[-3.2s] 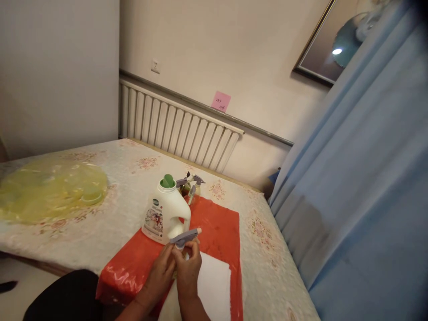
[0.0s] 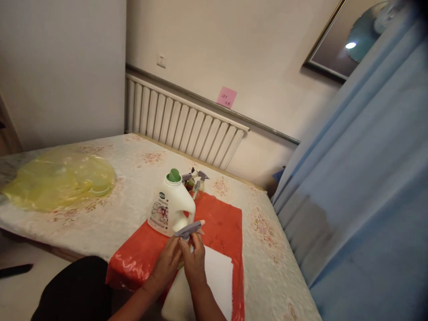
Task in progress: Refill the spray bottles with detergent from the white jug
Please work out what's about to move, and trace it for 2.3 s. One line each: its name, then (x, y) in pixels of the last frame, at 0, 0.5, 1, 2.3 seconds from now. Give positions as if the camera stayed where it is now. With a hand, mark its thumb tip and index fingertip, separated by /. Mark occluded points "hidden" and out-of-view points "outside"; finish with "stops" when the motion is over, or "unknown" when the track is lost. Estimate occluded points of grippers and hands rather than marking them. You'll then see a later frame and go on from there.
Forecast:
left hand: (183, 245)/(187, 236) (182, 245)/(187, 238) (183, 246)/(188, 236) (158, 252)/(160, 241)
right hand: (183, 240)/(183, 234) (182, 241)/(185, 236) (183, 241)/(185, 238) (176, 258)/(185, 238)

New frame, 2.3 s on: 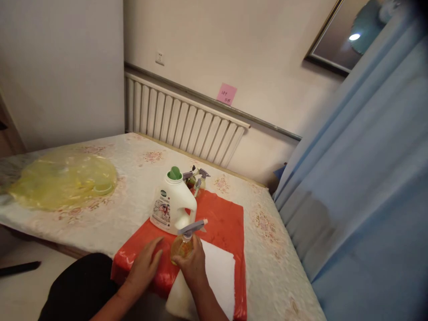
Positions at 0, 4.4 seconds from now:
yellow spray bottle: (181, 251) (239, 201)
gray spray head with pink trigger: (191, 229) (250, 190)
right hand: (178, 254)/(187, 235) (194, 197)/(199, 188)

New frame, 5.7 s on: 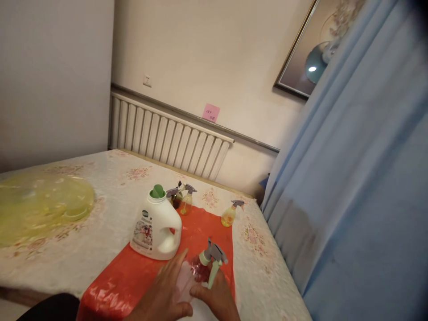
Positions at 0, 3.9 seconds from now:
pink spray bottle: (190, 276) (186, 304)
left hand: (183, 302)/(184, 252) outside/(198, 277)
right hand: (193, 291)/(195, 264) (214, 266)/(207, 256)

